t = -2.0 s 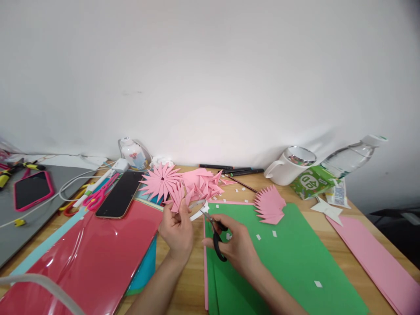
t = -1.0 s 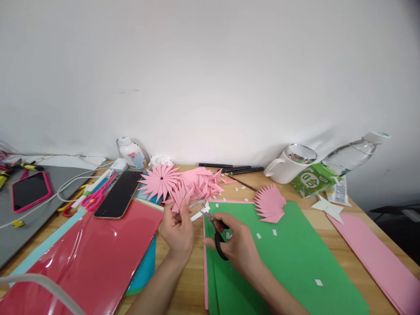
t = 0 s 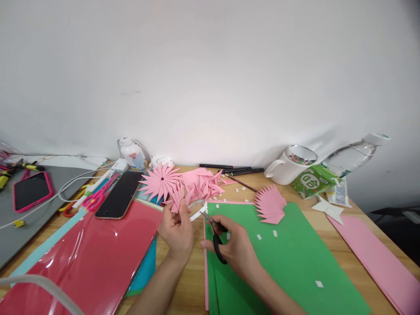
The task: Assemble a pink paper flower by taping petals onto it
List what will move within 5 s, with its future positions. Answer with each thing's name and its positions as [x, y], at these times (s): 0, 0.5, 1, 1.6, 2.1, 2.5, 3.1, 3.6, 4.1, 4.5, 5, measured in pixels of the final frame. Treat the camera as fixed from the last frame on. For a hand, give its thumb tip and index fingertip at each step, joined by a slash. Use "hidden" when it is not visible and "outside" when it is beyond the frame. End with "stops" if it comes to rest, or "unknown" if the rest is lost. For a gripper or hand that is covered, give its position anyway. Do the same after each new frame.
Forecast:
black-handled scissors: [215, 234] [216, 232] [216, 232] [217, 233] [251, 207] [230, 224] [239, 221] [219, 235] stops
partly assembled pink paper flower: [178, 199] [179, 198] [180, 198] [180, 198] [174, 195] [190, 203] [183, 200] [182, 201] [186, 201] stops
roll of white double-sided tape: [194, 211] [194, 211] [195, 211] [195, 210] [190, 208] [202, 214] stops
left hand: [183, 202]/[182, 207] [185, 202]/[181, 205] [185, 202]/[182, 205] [185, 201]/[183, 206] [180, 200]/[177, 204] [193, 208]/[190, 205] [186, 205]/[183, 207] [187, 205]/[182, 209] [189, 206]/[187, 209] stops
right hand: [203, 237]/[209, 228] [202, 235]/[209, 234] [204, 234]/[210, 231] [205, 235]/[210, 236] [238, 207]/[242, 208] [213, 222]/[218, 213] [225, 216]/[232, 205] [204, 244]/[210, 217] [203, 242]/[211, 223] [204, 240]/[211, 221] [204, 237]/[213, 228]

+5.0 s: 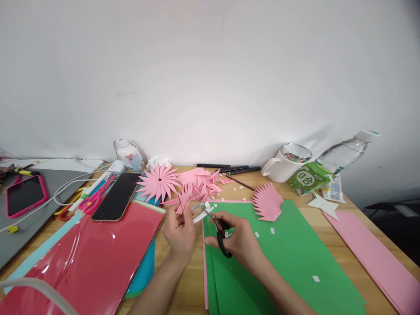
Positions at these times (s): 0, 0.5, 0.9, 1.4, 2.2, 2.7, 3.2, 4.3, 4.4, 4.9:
black-handled scissors: [219, 231] [223, 226] [225, 227] [215, 233] [216, 233] [216, 233] [215, 233] [240, 212] [241, 216] [245, 231]
partly assembled pink paper flower: [184, 199] [184, 200] [182, 198] [180, 198] [180, 198] [181, 198] [181, 199] [178, 200] [181, 199] [194, 196]
left hand: [188, 204]/[185, 207] [188, 204]/[186, 204] [185, 203]/[183, 205] [184, 203]/[180, 204] [184, 203]/[181, 205] [185, 203]/[182, 207] [186, 204]/[182, 208] [182, 204]/[180, 205] [183, 203]/[182, 203] [194, 205]/[194, 209]
right hand: [202, 236]/[212, 228] [213, 225]/[220, 220] [211, 234]/[218, 213] [204, 238]/[208, 225] [202, 235]/[210, 231] [202, 235]/[210, 231] [203, 238]/[209, 229] [227, 213]/[235, 209] [237, 214]/[239, 206] [261, 230]/[241, 224]

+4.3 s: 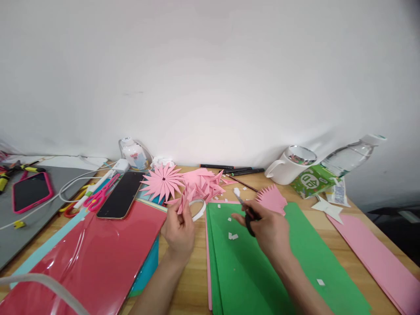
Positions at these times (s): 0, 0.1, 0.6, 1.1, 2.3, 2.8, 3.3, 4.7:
black-handled scissors: [247, 212] [247, 216] [250, 231] stops
partly assembled pink paper flower: [183, 199] [186, 198] [198, 195] [210, 198] [212, 201] [208, 197] [209, 198] [196, 194]
roll of white double-sided tape: [196, 209] [198, 209] [202, 216] stops
left hand: [187, 203]/[185, 204] [189, 202]/[187, 203] [198, 204]/[198, 208] [216, 207]/[213, 213] [215, 212]/[213, 212] [210, 210]/[213, 207] [214, 210]/[208, 202] [203, 198]/[199, 198]
right hand: [232, 213]/[239, 210] [241, 215]/[243, 207] [265, 232]/[245, 225] [236, 220]/[234, 221] [217, 195]/[224, 178] [215, 197]/[219, 175] [221, 191]/[225, 198] [210, 201]/[209, 203]

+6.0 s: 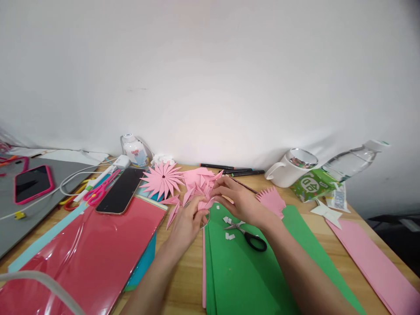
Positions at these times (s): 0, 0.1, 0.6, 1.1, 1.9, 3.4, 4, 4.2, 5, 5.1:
partly assembled pink paper flower: [207, 201] [207, 201] [210, 197] [210, 199] [215, 201] [217, 212] stops
left hand: [204, 210]/[208, 204] [203, 211]/[209, 204] [203, 210]/[211, 210] [205, 213]/[214, 214] [207, 213]/[215, 217] [209, 218]/[217, 224] [214, 218]/[218, 225] stops
right hand: [216, 197]/[210, 200] [216, 198]/[210, 200] [217, 198]/[214, 200] [220, 202]/[216, 207] [221, 208]/[218, 217] [219, 212]/[220, 219] [224, 213]/[227, 224] [226, 214]/[226, 224] [225, 214]/[221, 220] [225, 215]/[221, 220]

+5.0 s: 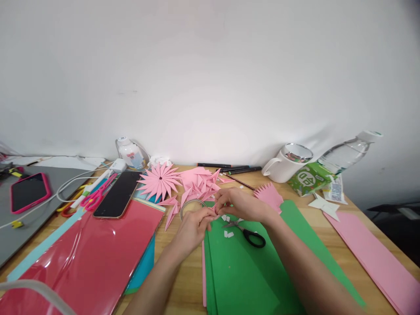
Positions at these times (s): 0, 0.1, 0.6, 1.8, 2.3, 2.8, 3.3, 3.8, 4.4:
partly assembled pink paper flower: [215, 209] [216, 210] [214, 208] [201, 194] [205, 194] stops
left hand: [213, 216]/[218, 222] [213, 217]/[219, 222] [211, 215]/[217, 219] [196, 212]/[206, 208] [196, 214]/[206, 210] [197, 214]/[206, 211] [197, 212]/[207, 212] stops
right hand: [223, 213]/[219, 219] [223, 214]/[219, 219] [221, 212]/[217, 217] [210, 197]/[208, 201] [209, 200]/[207, 204] [210, 199]/[207, 206] stops

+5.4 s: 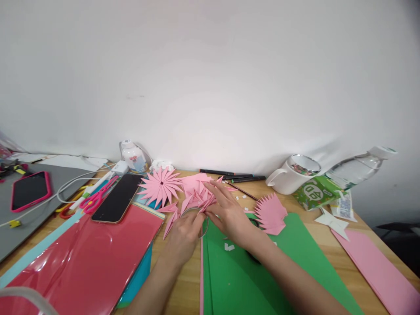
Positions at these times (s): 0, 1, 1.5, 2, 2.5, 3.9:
left hand: [196, 221]/[206, 224] [193, 221]/[202, 226] [195, 221]/[202, 228] [194, 221]/[201, 227] [193, 222]/[201, 229] [205, 214]/[203, 201]
right hand: [209, 209]/[209, 217] [208, 207]/[208, 213] [209, 210]/[207, 219] [207, 209]/[206, 216] [209, 208]/[205, 216] [212, 207]/[207, 202]

